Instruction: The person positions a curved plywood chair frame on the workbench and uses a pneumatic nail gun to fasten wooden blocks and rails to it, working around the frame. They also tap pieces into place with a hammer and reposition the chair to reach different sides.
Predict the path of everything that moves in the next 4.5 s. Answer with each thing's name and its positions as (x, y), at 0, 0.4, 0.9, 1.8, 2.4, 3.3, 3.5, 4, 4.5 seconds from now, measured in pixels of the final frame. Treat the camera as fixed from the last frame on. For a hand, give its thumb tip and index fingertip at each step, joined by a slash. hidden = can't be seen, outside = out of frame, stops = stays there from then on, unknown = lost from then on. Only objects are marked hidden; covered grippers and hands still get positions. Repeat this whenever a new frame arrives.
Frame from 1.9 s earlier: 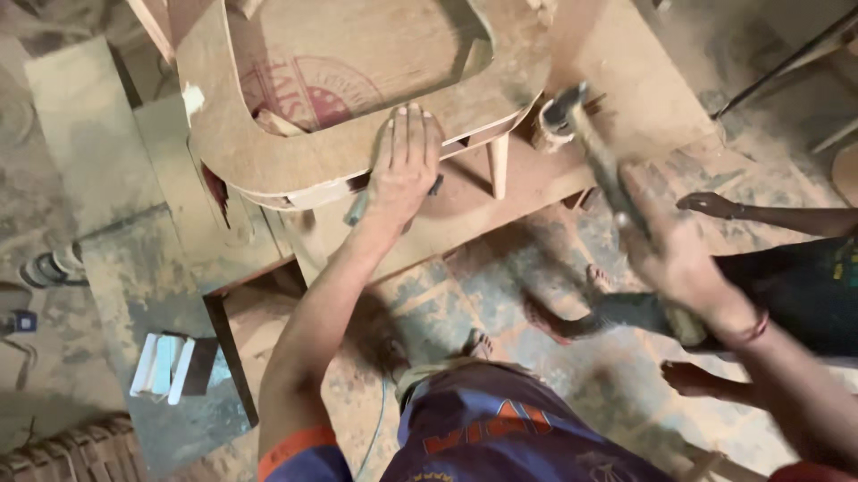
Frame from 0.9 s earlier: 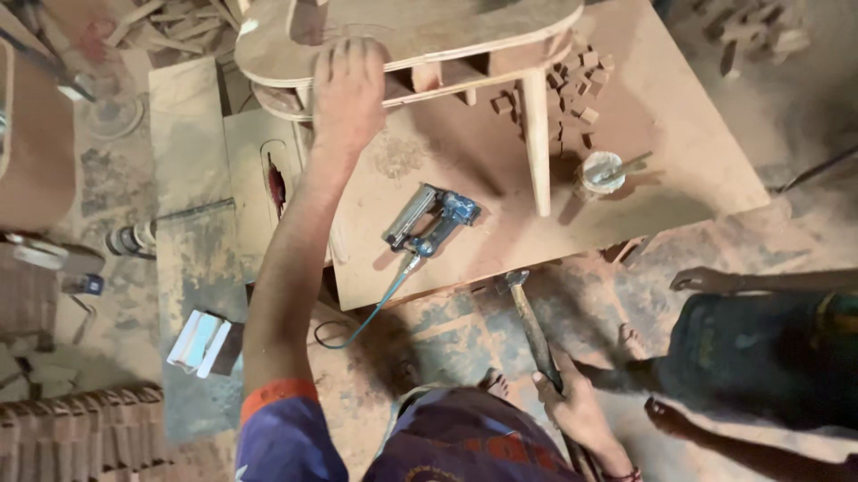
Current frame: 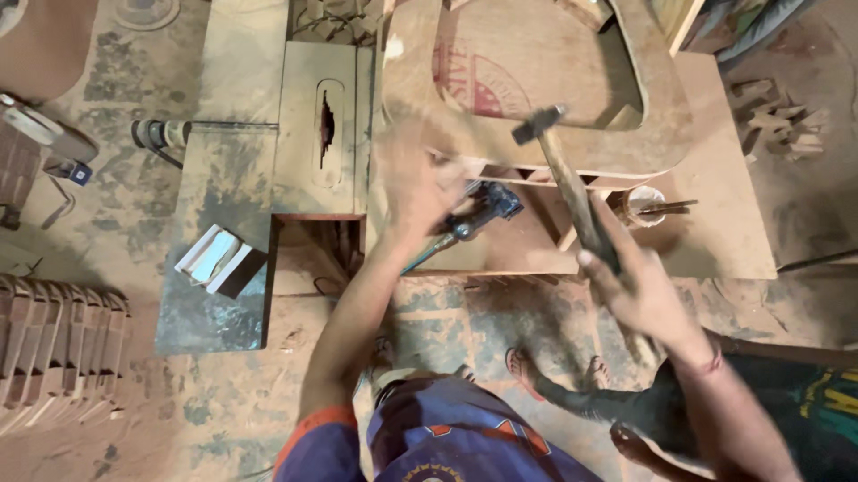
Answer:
curved plywood chair frame: (532, 75) (530, 82) (523, 78) (531, 90) (537, 97) (512, 112) stops
wooden-handled hammer: (585, 225) (569, 176) (681, 223) (721, 176) (515, 342) (273, 372) (240, 340) (247, 323) (236, 322)
blue pneumatic nail gun: (476, 212) (476, 212) (476, 212) (476, 212) (476, 212) (476, 212) (476, 212) (470, 238) (561, 299)
left hand: (463, 155)/(430, 132) (429, 116)/(405, 109) (426, 114)/(400, 111) (426, 121)/(403, 114) (422, 128)/(397, 123) (262, 331)/(243, 341) (238, 302)/(201, 325) (248, 308)/(209, 317) (446, 233)/(426, 197)
right hand: (585, 260)/(596, 200) (584, 204)/(592, 176) (666, 196)/(678, 157) (629, 209)/(677, 149) (509, 357)/(510, 324) (458, 256)/(463, 253) (457, 202)/(475, 198) (470, 234)/(471, 234) (552, 315)/(560, 291)

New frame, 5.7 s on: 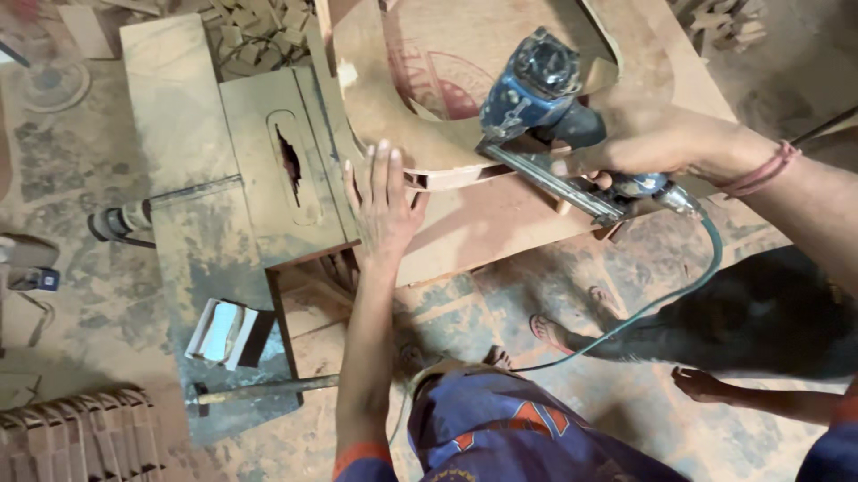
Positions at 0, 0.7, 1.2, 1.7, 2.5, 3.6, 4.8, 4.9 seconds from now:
curved plywood chair frame: (483, 67) (487, 63) (490, 67) (487, 60) (499, 27) (486, 103) (485, 100) (494, 90)
blue pneumatic nail gun: (563, 131) (534, 137) (555, 213) (516, 281) (747, 88) outside outside outside
left hand: (421, 178)/(402, 148) (406, 186)/(399, 154) (389, 199)/(393, 158) (401, 198)/(388, 157) (405, 130)/(398, 108) outside outside outside
right hand: (559, 171)/(568, 165) (540, 181)/(553, 170) (552, 245)/(558, 215) (517, 287)/(520, 278) (743, 102)/(737, 118) outside outside outside

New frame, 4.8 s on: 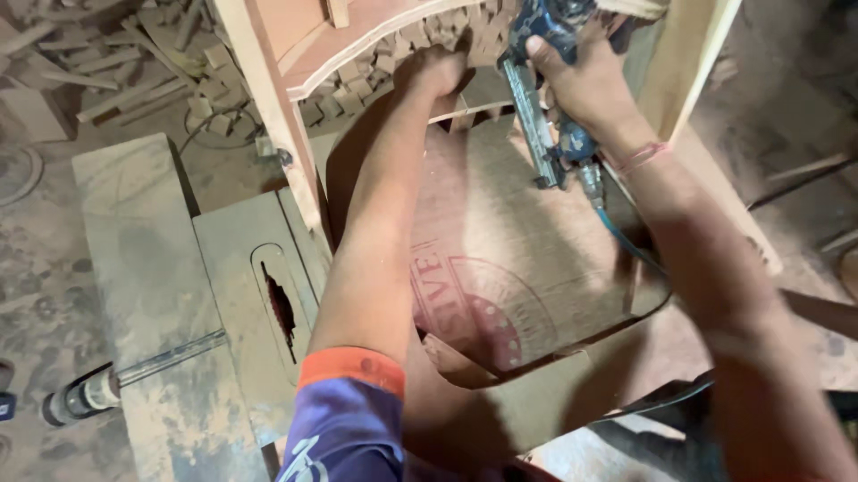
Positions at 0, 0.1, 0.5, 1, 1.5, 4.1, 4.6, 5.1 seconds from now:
curved plywood chair frame: (496, 234) (507, 227) (511, 233) (509, 247) (537, 246) hidden hidden (502, 89)
blue pneumatic nail gun: (552, 91) (552, 82) (550, 90) (578, 108) outside (555, 319) (558, 322) (567, 340)
left hand: (466, 29)/(446, 57) (448, 7)/(437, 42) (465, 135)/(434, 105) (530, 452)/(571, 413) (510, 404)/(522, 362) unknown
right hand: (528, 42)/(552, 14) (533, 50)/(550, 47) (530, 59)/(540, 72) (558, 108)/(567, 94) outside (553, 344)/(561, 316) (553, 341)/(563, 324) (561, 329)/(561, 323)

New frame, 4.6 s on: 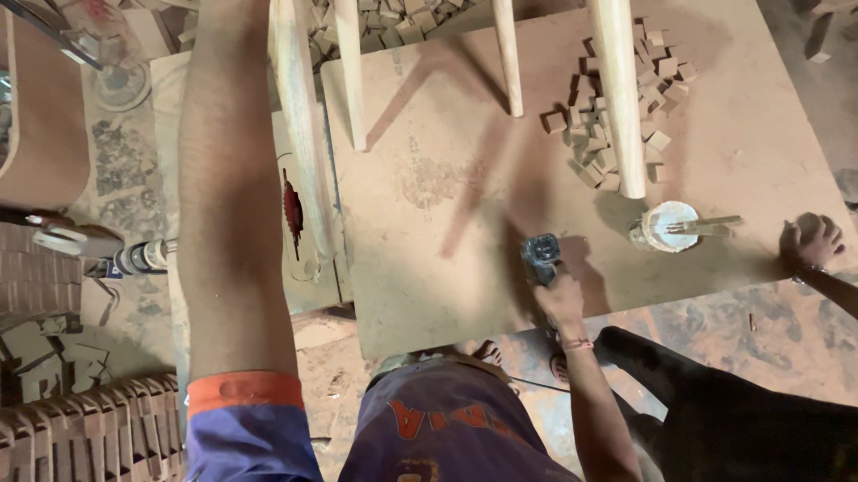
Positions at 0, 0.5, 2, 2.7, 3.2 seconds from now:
blue pneumatic nail gun: (543, 261) (549, 282) hidden hidden hidden
right hand: (532, 279)/(549, 266) (544, 269)/(548, 264) (405, 44)/(408, 51) (417, 36)/(422, 36) (408, 37)/(409, 35)

